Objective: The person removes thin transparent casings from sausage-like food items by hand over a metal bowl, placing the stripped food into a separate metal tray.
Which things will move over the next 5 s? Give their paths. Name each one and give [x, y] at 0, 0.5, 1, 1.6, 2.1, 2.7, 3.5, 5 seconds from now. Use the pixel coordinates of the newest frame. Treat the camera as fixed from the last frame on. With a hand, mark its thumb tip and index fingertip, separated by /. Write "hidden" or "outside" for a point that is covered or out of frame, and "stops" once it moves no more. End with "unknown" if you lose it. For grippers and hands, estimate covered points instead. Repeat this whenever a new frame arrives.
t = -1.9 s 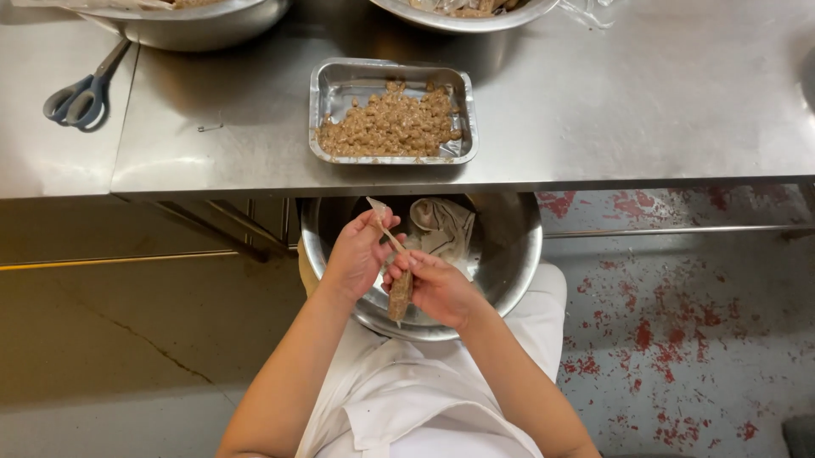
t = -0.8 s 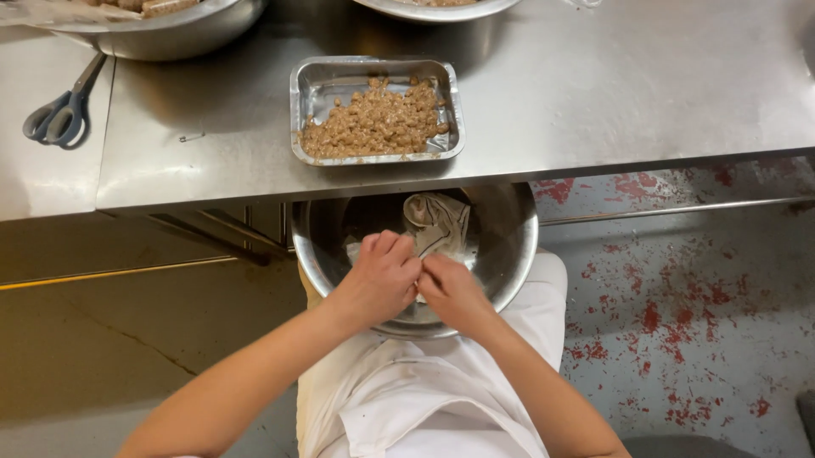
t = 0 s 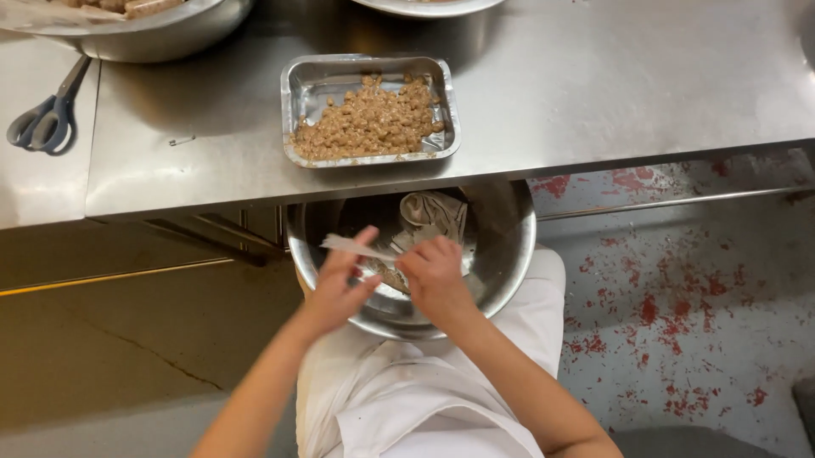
sausage in clear casing: [393, 275] [398, 289] [404, 285] [405, 296] [456, 280] [488, 283] hidden hidden
sausage in clear casing: hidden hidden hidden [351, 288] [351, 288] [351, 288] [351, 288] [413, 313]
white cloth: [433, 223] [433, 223] [433, 223] [433, 223] [433, 223] [466, 281] [454, 274] [454, 274]
left hand: [378, 279]/[370, 232] [393, 262]/[400, 276] [401, 280]/[403, 279] [406, 288]/[412, 289] [442, 273]/[447, 279] [492, 287]/[495, 258] [416, 259]/[433, 239] [380, 244]/[396, 243]
right hand: [395, 262]/[400, 270] [413, 272]/[412, 275] [413, 278]/[410, 271] [415, 290]/[414, 289] [447, 285]/[446, 293] [494, 273]/[483, 269] [473, 290]/[469, 269] [422, 283]/[417, 296]

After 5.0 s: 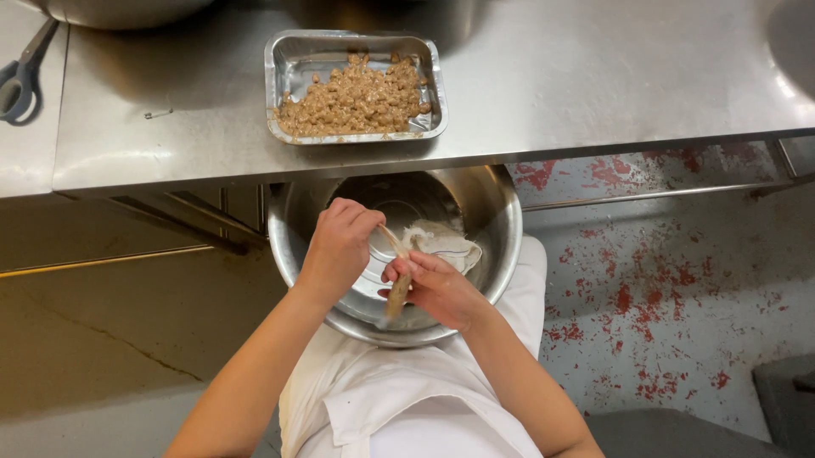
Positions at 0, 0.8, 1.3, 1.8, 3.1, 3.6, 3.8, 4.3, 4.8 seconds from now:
sausage in clear casing: [399, 290] [457, 268] [496, 254] [386, 256] [374, 233] [401, 254] [416, 264] [423, 272] [409, 292]
safety pin: [158, 113] [158, 113] [158, 113] [158, 113] [328, 205] [243, 151] [215, 133] stops
left hand: [366, 225]/[382, 224] [402, 274]/[399, 274] [334, 121]/[332, 118] [392, 248]/[407, 253] [317, 203]/[320, 200] [225, 124]/[228, 123] [270, 162]/[274, 145] [416, 275]/[416, 274] [406, 285]/[409, 285]
right hand: [407, 263]/[402, 275] [412, 275]/[414, 286] [496, 248]/[483, 263] [388, 241]/[385, 245] [409, 219]/[405, 221] [418, 243]/[413, 243] [430, 255]/[425, 255] [430, 267]/[421, 259] [411, 283]/[415, 288]

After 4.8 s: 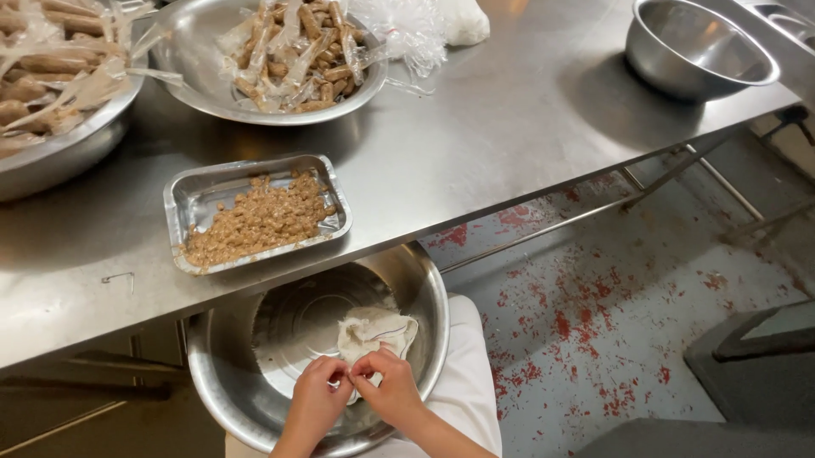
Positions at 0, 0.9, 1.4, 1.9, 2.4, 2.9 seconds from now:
sausage in clear casing: [349, 385] [409, 373] [383, 357] [348, 356] [76, 150] hidden
white cloth: [376, 336] [378, 356] [387, 352] [370, 360] [354, 351] [354, 351]
left hand: [348, 378]/[351, 378] [386, 337]/[387, 316] [381, 349]/[382, 351] [342, 338]/[345, 338] [108, 204]/[26, 140] [289, 379]/[304, 351]
right hand: [351, 375]/[356, 379] [408, 350]/[405, 356] [395, 354]/[399, 367] [378, 366]/[374, 375] [379, 314]/[370, 293] [359, 141]/[363, 137]

